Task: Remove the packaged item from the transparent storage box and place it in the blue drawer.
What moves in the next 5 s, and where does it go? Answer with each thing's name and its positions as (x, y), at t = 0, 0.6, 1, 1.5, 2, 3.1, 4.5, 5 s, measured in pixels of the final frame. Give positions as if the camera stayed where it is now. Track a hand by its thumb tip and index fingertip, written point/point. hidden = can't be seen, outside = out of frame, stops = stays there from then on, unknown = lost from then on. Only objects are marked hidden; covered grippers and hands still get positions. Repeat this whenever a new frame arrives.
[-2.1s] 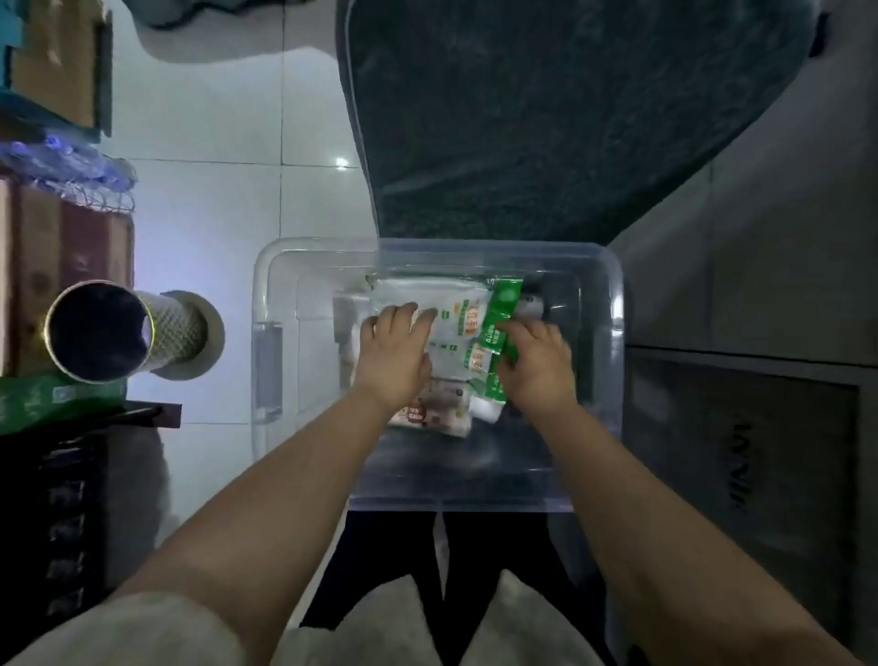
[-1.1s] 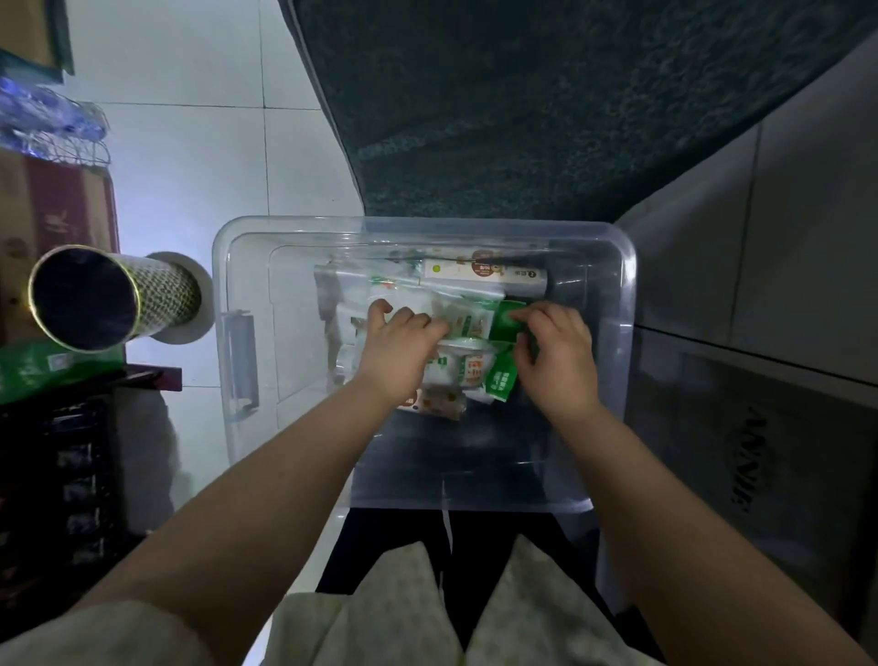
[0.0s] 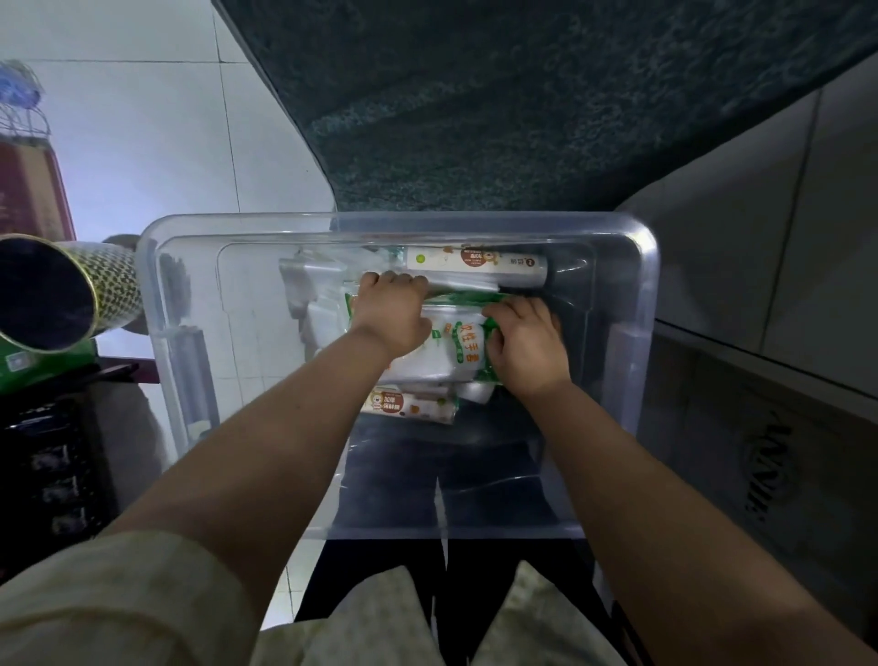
green and white glove packets: (428, 338) (414, 332) (490, 395) outside outside outside outside outside
left hand: (425, 318)/(421, 290) (383, 391)/(408, 334) (429, 545)/(494, 487) outside outside outside outside outside
right hand: (499, 336)/(489, 312) (549, 425)/(527, 390) (603, 663)/(610, 628) outside outside outside outside outside

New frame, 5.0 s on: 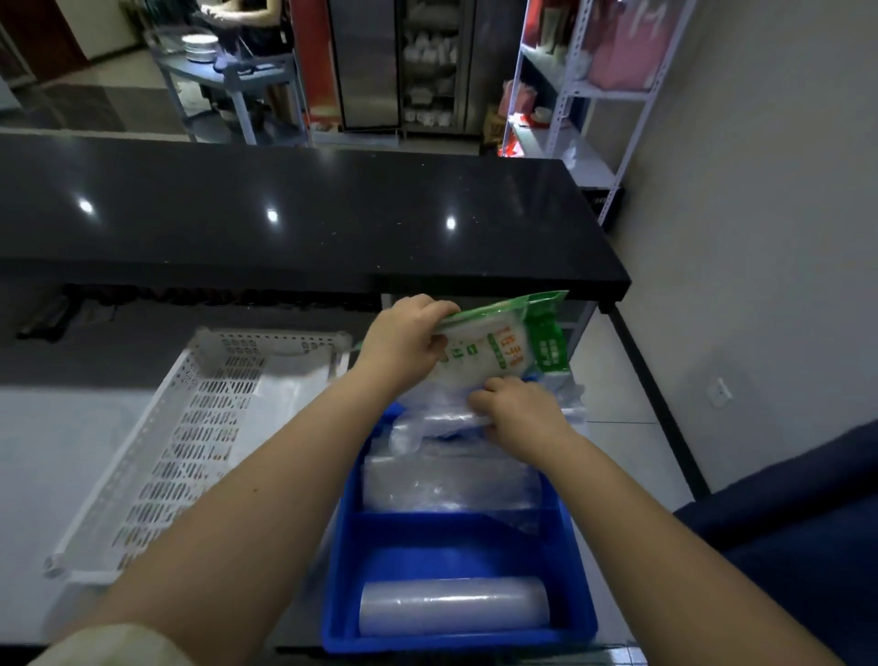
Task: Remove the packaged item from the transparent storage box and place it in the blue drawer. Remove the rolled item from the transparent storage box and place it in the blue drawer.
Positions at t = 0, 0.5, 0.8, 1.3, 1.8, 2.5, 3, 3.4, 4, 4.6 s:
green and white glove packets: (466, 346) (457, 379) (456, 358) (444, 350) (444, 350) (444, 350) (444, 350) hidden hidden hidden
loose clear plastic gloves: (477, 416) (487, 417) (486, 407) (441, 395) (437, 395) (433, 386) (433, 386) hidden hidden hidden
left hand: (441, 335)/(454, 306) (422, 374)/(449, 350) (429, 354)/(437, 325) (409, 412)/(413, 412) (438, 434)/(434, 408) (374, 387)/(373, 365) outside outside outside outside
right hand: (481, 423)/(471, 404) (494, 433)/(483, 417) (499, 418)/(485, 404) (470, 407)/(457, 380) (462, 420)/(470, 426) (413, 387)/(405, 373) (43, 553)/(22, 533) outside outside outside

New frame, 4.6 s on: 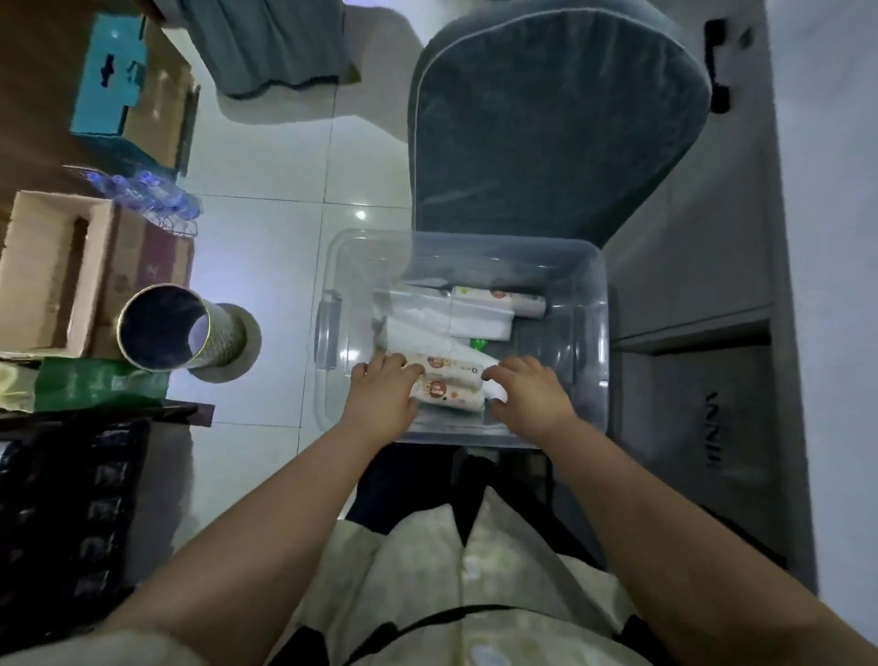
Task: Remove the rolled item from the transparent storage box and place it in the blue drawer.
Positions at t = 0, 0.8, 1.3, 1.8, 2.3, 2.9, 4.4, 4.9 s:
white roll with cartoon label: (436, 367) (438, 367) (426, 325) (426, 300) (474, 270) (635, 524) outside outside
white roll with cartoon label: (436, 393) (436, 393) (431, 394) (462, 371) (503, 346) (574, 616) outside outside
left hand: (411, 398)/(420, 368) (421, 375)/(433, 350) (414, 336)/(417, 309) (417, 314)/(417, 283) (457, 286)/(470, 246) (596, 541)/(658, 523) unknown
right hand: (494, 401)/(483, 371) (463, 393)/(457, 381) (438, 402)/(435, 371) (466, 376)/(461, 348) (507, 360)/(500, 318) (536, 649)/(596, 629) outside outside

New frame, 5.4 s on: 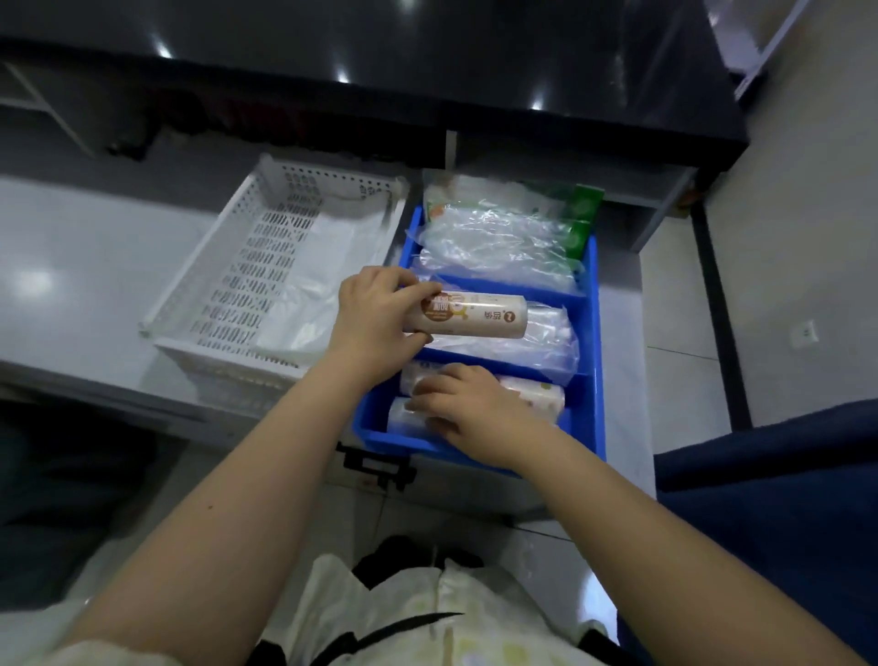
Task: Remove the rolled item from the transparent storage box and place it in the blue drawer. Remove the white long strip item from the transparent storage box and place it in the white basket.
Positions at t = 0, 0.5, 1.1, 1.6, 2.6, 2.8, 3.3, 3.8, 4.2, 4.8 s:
white roll with cartoon label: (442, 312) (419, 299) (429, 293) (451, 354) hidden hidden hidden hidden hidden hidden
plain translucent plastic roll: (460, 426) (480, 407) (494, 401) (587, 321) (473, 399) (469, 400) (471, 418) hidden hidden hidden
left hand: (426, 340)/(432, 286) (402, 325)/(406, 273) (411, 320)/(415, 263) (439, 377)/(449, 324) (426, 385)/(417, 329) (430, 393)/(418, 341) (236, 377)/(228, 343) outside outside outside
right hand: (430, 420)/(409, 402) (426, 411)/(409, 385) (481, 428)/(473, 366) (568, 337)/(551, 275) (460, 409)/(434, 359) (448, 411)/(430, 364) (270, 365)/(252, 334) outside outside outside

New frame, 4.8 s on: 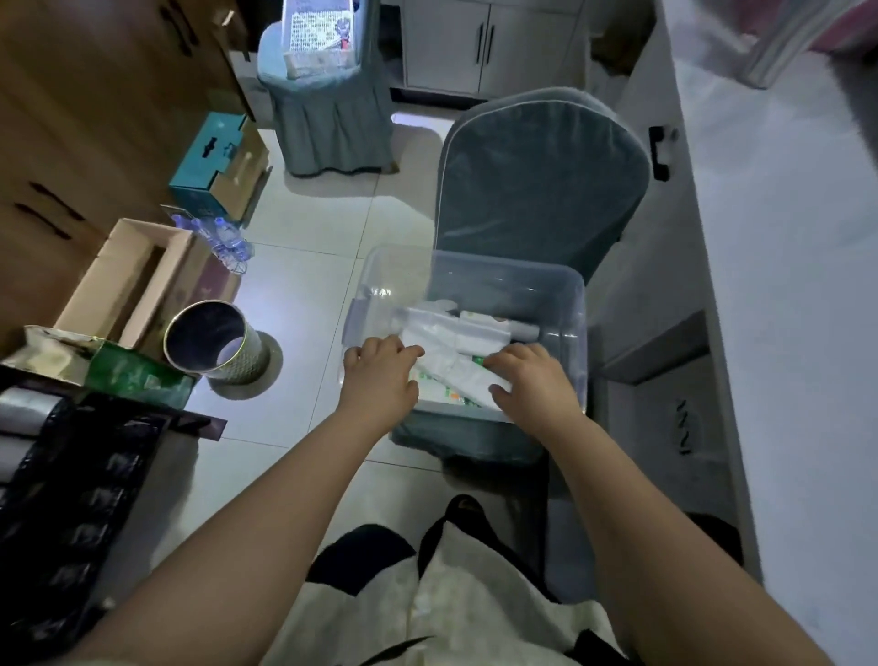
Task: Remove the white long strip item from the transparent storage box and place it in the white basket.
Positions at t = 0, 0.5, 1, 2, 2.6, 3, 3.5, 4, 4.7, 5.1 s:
long white bundle of plastic bags: (456, 369) (456, 369) (456, 369) (434, 371) (447, 315) (448, 283) (498, 294) (738, 606) hidden hidden
long white bundle of plastic bags: (456, 332) (456, 332) (456, 332) (451, 331) (505, 265) (514, 246) (555, 279) outside hidden hidden
left hand: (413, 375)/(420, 346) (406, 345)/(420, 326) (441, 346)/(449, 330) (432, 369)/(443, 364) (432, 321)/(445, 312) (441, 282)/(451, 278) (476, 288)/(493, 288) (708, 556)/(741, 603) unknown
right hand: (493, 383)/(485, 356) (480, 362)/(473, 344) (491, 344)/(482, 328) (471, 349)/(463, 339) (526, 288)/(514, 272) (538, 274)/(528, 263) (588, 337)/(595, 321) outside unknown

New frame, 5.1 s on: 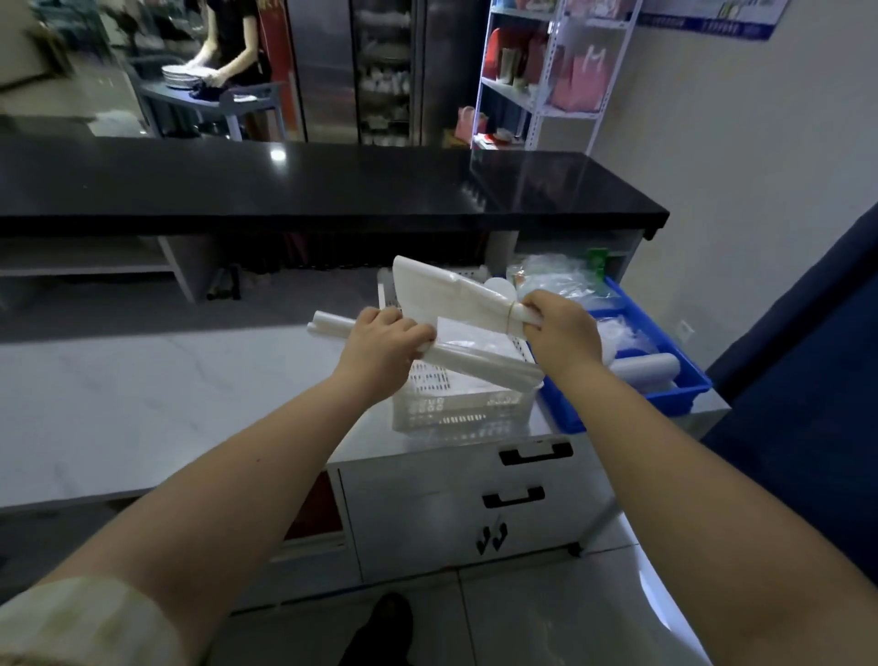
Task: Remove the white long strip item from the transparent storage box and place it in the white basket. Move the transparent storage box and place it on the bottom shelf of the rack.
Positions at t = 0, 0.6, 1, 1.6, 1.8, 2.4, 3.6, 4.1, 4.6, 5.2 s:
long white bundle of plastic bags: (425, 350) (371, 275) (352, 267) (399, 241) (439, 239) (440, 326) hidden hidden hidden hidden
long white bundle of plastic bags: (505, 316) (426, 242) (437, 253) (490, 262) (490, 262) (490, 262) hidden hidden hidden hidden
left hand: (404, 352)/(421, 343) (358, 276)/(369, 269) (338, 261)/(348, 260) (388, 246)/(392, 234) (434, 244)/(424, 233) (426, 328)/(425, 330) outside outside outside outside
right hand: (533, 318)/(524, 314) (465, 301)/(461, 294) (458, 320)/(454, 311) (484, 293)/(474, 299) (487, 265)/(478, 267) (457, 314)/(451, 318) outside outside outside outside

